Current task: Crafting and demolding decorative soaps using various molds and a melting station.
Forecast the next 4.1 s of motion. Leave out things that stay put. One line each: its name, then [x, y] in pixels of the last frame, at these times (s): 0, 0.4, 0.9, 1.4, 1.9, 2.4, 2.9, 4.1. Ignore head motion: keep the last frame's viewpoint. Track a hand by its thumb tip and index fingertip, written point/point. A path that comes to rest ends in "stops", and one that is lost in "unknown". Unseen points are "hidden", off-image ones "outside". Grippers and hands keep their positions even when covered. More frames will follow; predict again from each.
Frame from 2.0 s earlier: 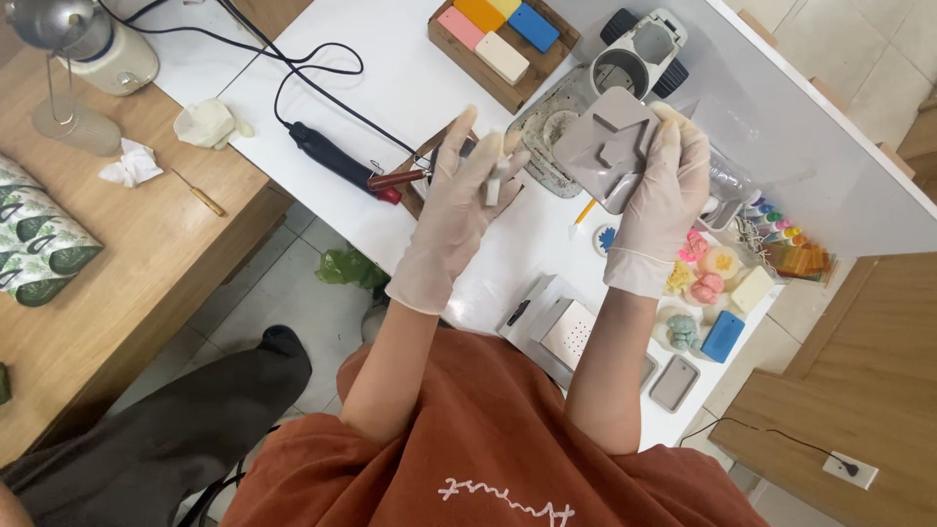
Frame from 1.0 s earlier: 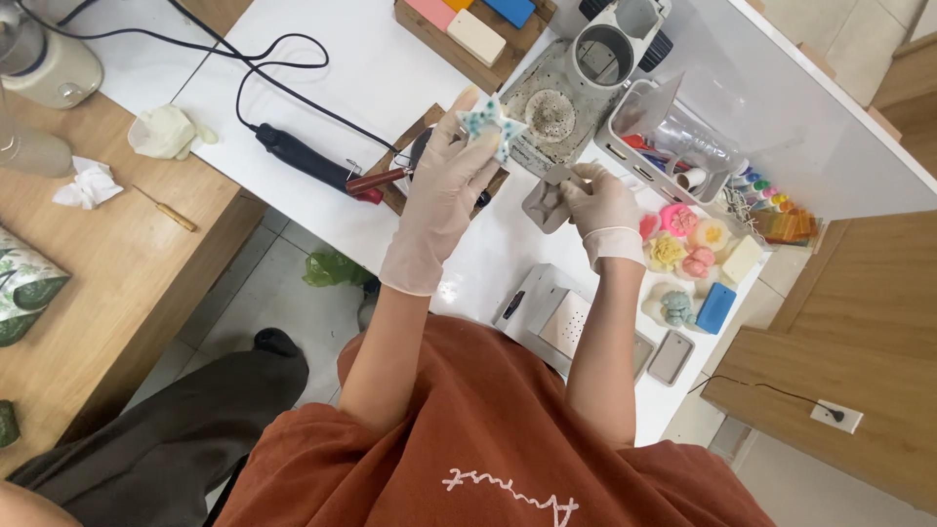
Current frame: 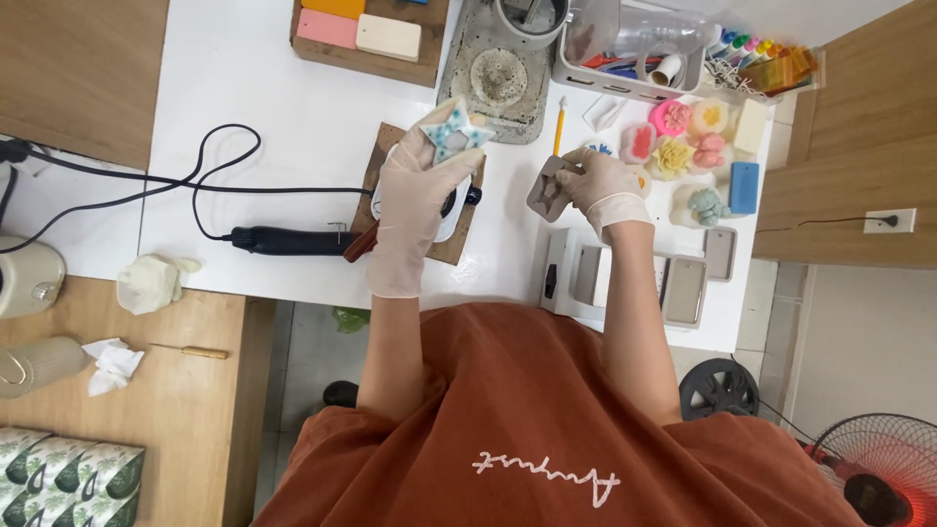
white and teal star soap: [455, 136] [399, 154] [440, 156] [440, 155] [424, 155] [430, 160] [425, 167] [419, 170]
gray star mold: [552, 187] [516, 186] [523, 160] stops
left hand: [476, 156]/[459, 108] [371, 146]/[389, 130] [421, 143]/[437, 131] [423, 139]/[440, 132] [402, 138]/[422, 128] [401, 139]/[426, 138] stops
right hand: [562, 175]/[569, 163] [522, 175]/[528, 165] [461, 147]/[456, 123] [440, 161]/[438, 133] [442, 131]/[430, 137] [446, 131]/[425, 135] [435, 150]/[418, 138] [539, 163]/[540, 119]

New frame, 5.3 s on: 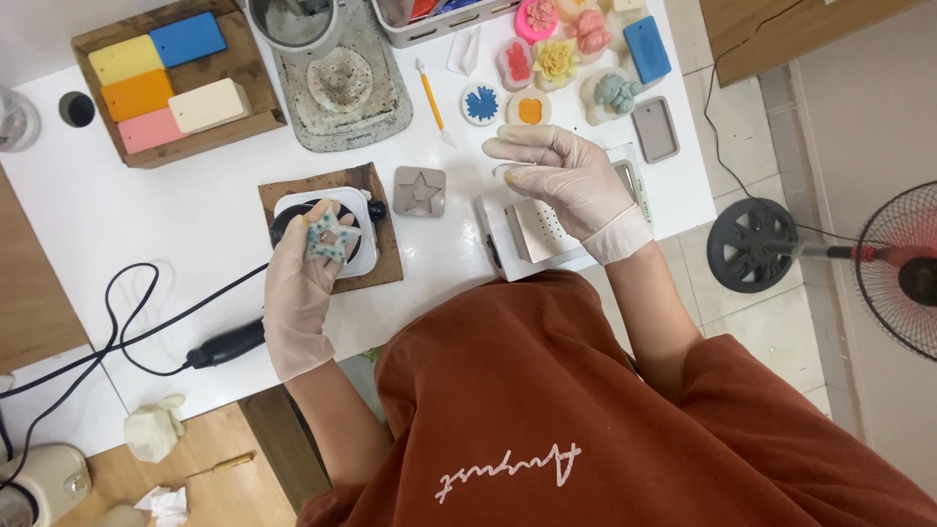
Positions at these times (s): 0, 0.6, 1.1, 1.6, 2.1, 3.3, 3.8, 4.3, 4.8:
white and teal star soap: [329, 237] [320, 236] [317, 240] [312, 242] [302, 240] hidden [342, 225] stops
small melting pan with wooden handle: [305, 227] [305, 227] [305, 227] [305, 227] [305, 227] [305, 227] [326, 238] [332, 233] [318, 244]
left hand: [296, 218]/[327, 206] [286, 219]/[315, 206] [282, 222]/[309, 210] [276, 225]/[305, 211] [270, 223]/[294, 211] [335, 223]/[328, 214] [280, 237]/[267, 256] [302, 244]/[300, 264] [293, 240]/[281, 246]
right hand: [516, 172]/[509, 133] [633, 183]/[641, 170] [617, 198]/[620, 185] [634, 190]/[638, 177] [659, 193]/[663, 179] [645, 231]/[651, 217] [645, 229]/[647, 217] [635, 233]/[633, 223] [629, 231]/[626, 224]

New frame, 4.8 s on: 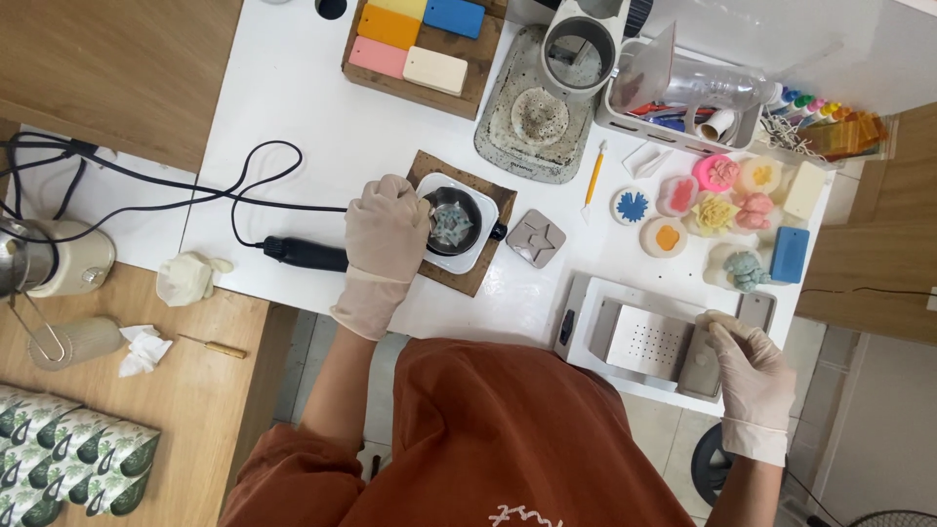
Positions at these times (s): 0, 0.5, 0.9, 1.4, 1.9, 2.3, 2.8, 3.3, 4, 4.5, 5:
gray star mold: [536, 237] [536, 237] [536, 237] [536, 237] [536, 237] [536, 237] [547, 273] [635, 319] [633, 304] [621, 363] [621, 363]
small gray rectangular mold: [756, 312] [756, 312] [756, 312] [756, 312] [756, 312] [756, 312] [729, 310] [731, 306] [726, 298] [659, 293] [508, 282]
small melting pan with wooden handle: [449, 220] [456, 217] [456, 209] [460, 208] [430, 300] stops
left hand: [427, 207]/[413, 208] [438, 216]/[438, 220] [452, 220]/[421, 212] [422, 222]/[401, 231] [516, 256]/[515, 266] [498, 229]/[495, 238] [530, 288]/[521, 294] [614, 318]/[604, 296] [613, 300]/[593, 302] [468, 345]/[463, 333] [323, 405]/[335, 406]
right hand: [715, 330]/[714, 322] [707, 323]/[704, 313] [709, 317]/[707, 308] [754, 311]/[749, 300] [823, 325]/[815, 309] [817, 353]/[804, 342] [727, 325]/[745, 327] [733, 316]/[743, 327] [733, 311]/[734, 320] unknown

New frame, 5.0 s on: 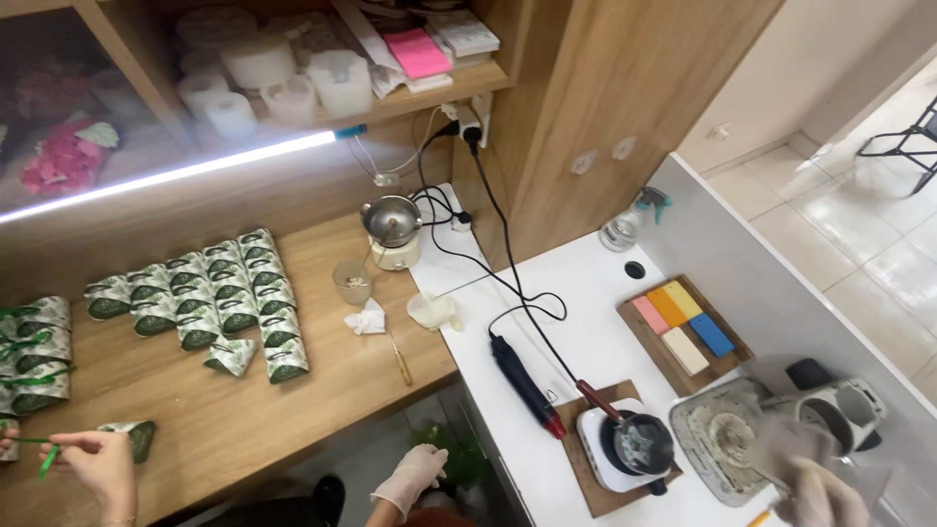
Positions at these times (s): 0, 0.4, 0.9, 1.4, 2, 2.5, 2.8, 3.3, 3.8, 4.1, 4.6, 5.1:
small gray rectangular mold: [791, 446] [487, 246] [419, 72] [420, 74] [396, 54] hidden hidden hidden hidden hidden hidden hidden
small white paper strip: [820, 484] [820, 484] [820, 484] [820, 484] [820, 484] [820, 484] [820, 484] [820, 484] [820, 484] [820, 484] [752, 468] [623, 475]
left hand: [446, 447]/[445, 458] [403, 409]/[404, 416] [388, 399]/[392, 405] [388, 401]/[394, 404] [400, 419]/[396, 426] [466, 415]/[441, 419] [499, 413]/[469, 410] [543, 432]/[509, 425] [511, 479]/[477, 470] outside outside outside/[622, 498]
right hand: [751, 460]/[748, 442] [495, 257]/[500, 243] [438, 84]/[432, 80] [431, 98]/[420, 82] [474, 171]/[470, 153] [544, 449]/[534, 433] outside outside/[564, 518] outside outside [765, 482]/[774, 483] [646, 521]/[649, 489]

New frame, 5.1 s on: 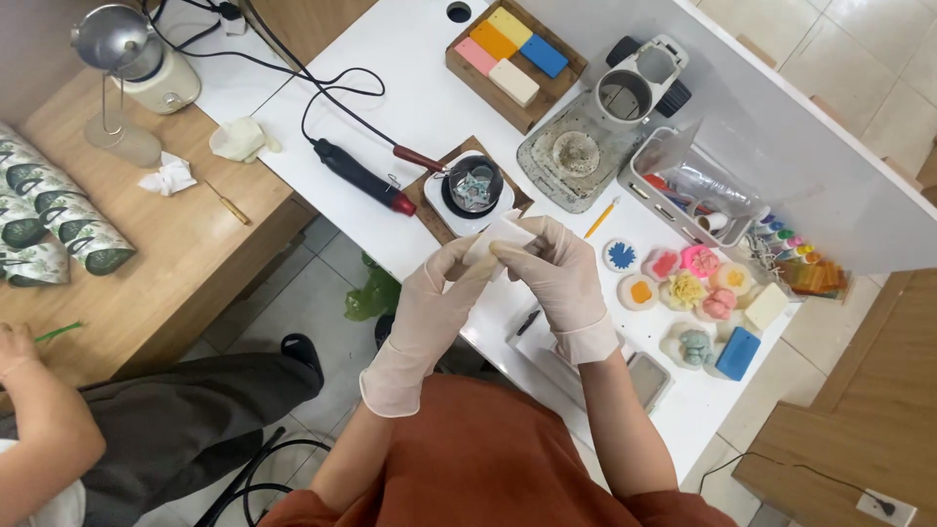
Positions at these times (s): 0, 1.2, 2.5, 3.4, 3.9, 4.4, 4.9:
small white paper strip: [501, 237] [262, 285] [210, 317] [258, 295] [293, 298] [311, 303] [364, 306]
left hand: [490, 268]/[486, 243] [353, 291]/[355, 257] [373, 307]/[392, 281] [385, 300]/[390, 261] [390, 296]/[389, 281] [409, 308]/[419, 286] [421, 321]/[421, 290]
right hand: [502, 250]/[504, 225] [416, 254]/[408, 247] [440, 299]/[445, 282] [457, 287]/[462, 269] [453, 300]/[458, 280] [462, 315]/[472, 303] [465, 325]/[476, 290]

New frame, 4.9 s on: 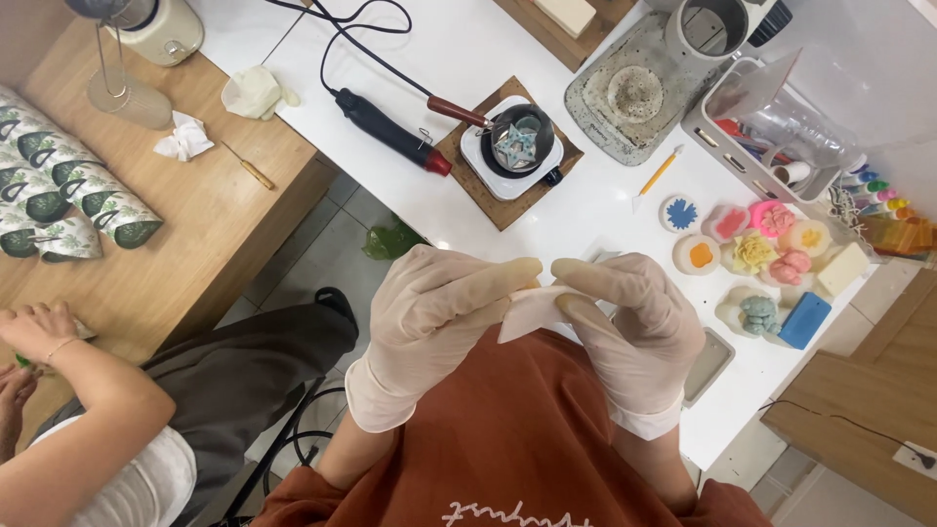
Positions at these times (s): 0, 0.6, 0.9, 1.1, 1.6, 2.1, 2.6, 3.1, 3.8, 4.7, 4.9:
small white paper strip: [536, 310] [549, 305] [538, 312] [533, 310] [533, 320] [535, 330] [541, 332] [493, 301] [380, 264] [454, 242] [504, 253]
left hand: [515, 301]/[524, 270] [529, 301]/[523, 280] [518, 299]/[519, 281] [514, 296]/[523, 282] [515, 312]/[512, 295] [532, 331]/[529, 308] [521, 328]/[516, 309] [470, 268]/[461, 277] [337, 249]/[343, 264] [424, 213]/[421, 222] [475, 216]/[475, 222]
right hand: [556, 304]/[574, 268] [544, 291]/[555, 269] [539, 296]/[556, 277] [533, 297]/[552, 277] [531, 313]/[557, 297] [532, 326]/[566, 310] [524, 327]/[562, 323] [515, 284]/[513, 262] [477, 255]/[480, 243] [522, 235]/[488, 244] [580, 228]/[543, 222]

